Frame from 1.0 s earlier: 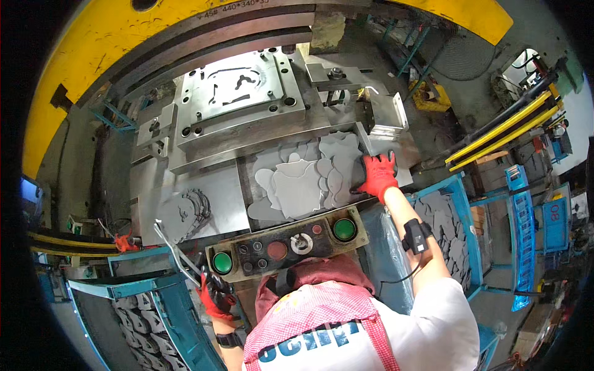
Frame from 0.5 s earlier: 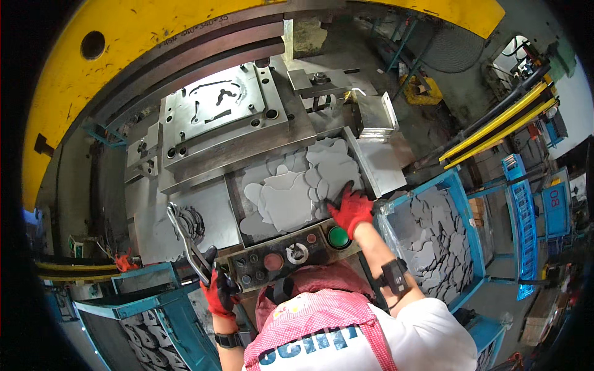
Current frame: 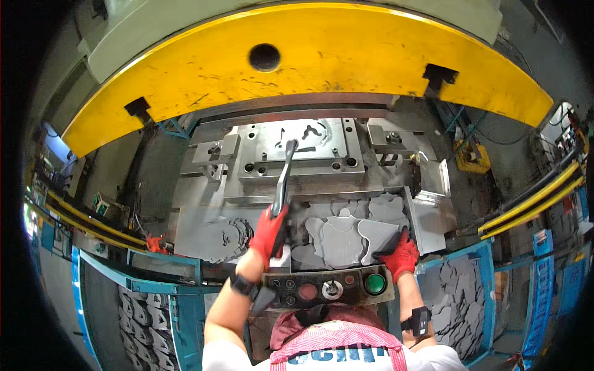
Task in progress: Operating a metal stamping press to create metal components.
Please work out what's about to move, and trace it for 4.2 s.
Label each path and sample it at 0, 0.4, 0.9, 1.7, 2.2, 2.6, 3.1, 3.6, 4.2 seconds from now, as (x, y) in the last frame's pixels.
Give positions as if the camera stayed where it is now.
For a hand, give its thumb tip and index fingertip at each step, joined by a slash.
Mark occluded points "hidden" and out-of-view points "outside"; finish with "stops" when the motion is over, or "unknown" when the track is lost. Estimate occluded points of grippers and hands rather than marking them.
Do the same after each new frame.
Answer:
metal pickup tongs: (283, 181) (288, 159) (208, 250) (206, 264) (220, 292) (235, 278) (231, 275) (231, 276) (215, 290)
flat grey metal plate: (303, 136) (297, 137) (212, 228) (223, 237) stops
flat grey metal plate: (379, 239) (378, 242) (386, 232) (318, 135) (305, 136) stops
left hand: (284, 207)/(289, 213) (293, 177)/(290, 182) (217, 282)/(216, 281) (220, 287)/(229, 295) (240, 301)/(239, 303) (255, 289)/(245, 287) (254, 290)/(243, 284) (253, 291)/(243, 285) (236, 300)/(235, 298)
right hand: (379, 257)/(408, 230) (400, 243)/(404, 230) (406, 232)/(408, 220) (338, 114)/(339, 108) (382, 184)/(392, 162) (394, 280)/(396, 275) (378, 283)/(389, 274) (378, 285)/(391, 277) (392, 252)/(399, 215)

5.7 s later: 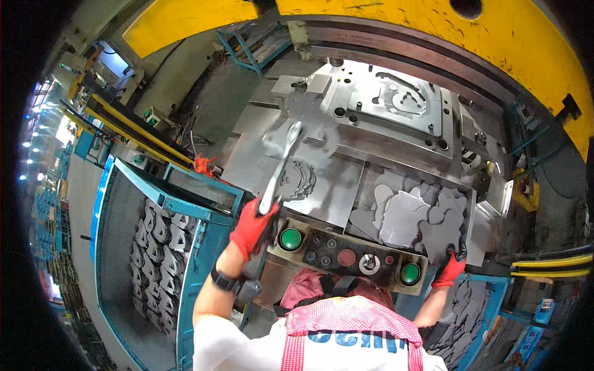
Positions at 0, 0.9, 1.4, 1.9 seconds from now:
metal pickup tongs: (280, 169) (247, 211) (245, 231) (247, 244)
flat grey metal plate: (302, 137) (278, 180) stops
flat grey metal plate: (442, 234) (406, 107) (373, 98) (390, 104)
left hand: (277, 205)/(277, 205) (249, 237)/(260, 250) (256, 247)/(267, 258) (257, 259)/(267, 268)
right hand: (452, 248)/(461, 240) (433, 85)/(436, 76) (400, 94)/(413, 73) (369, 93)/(389, 94)

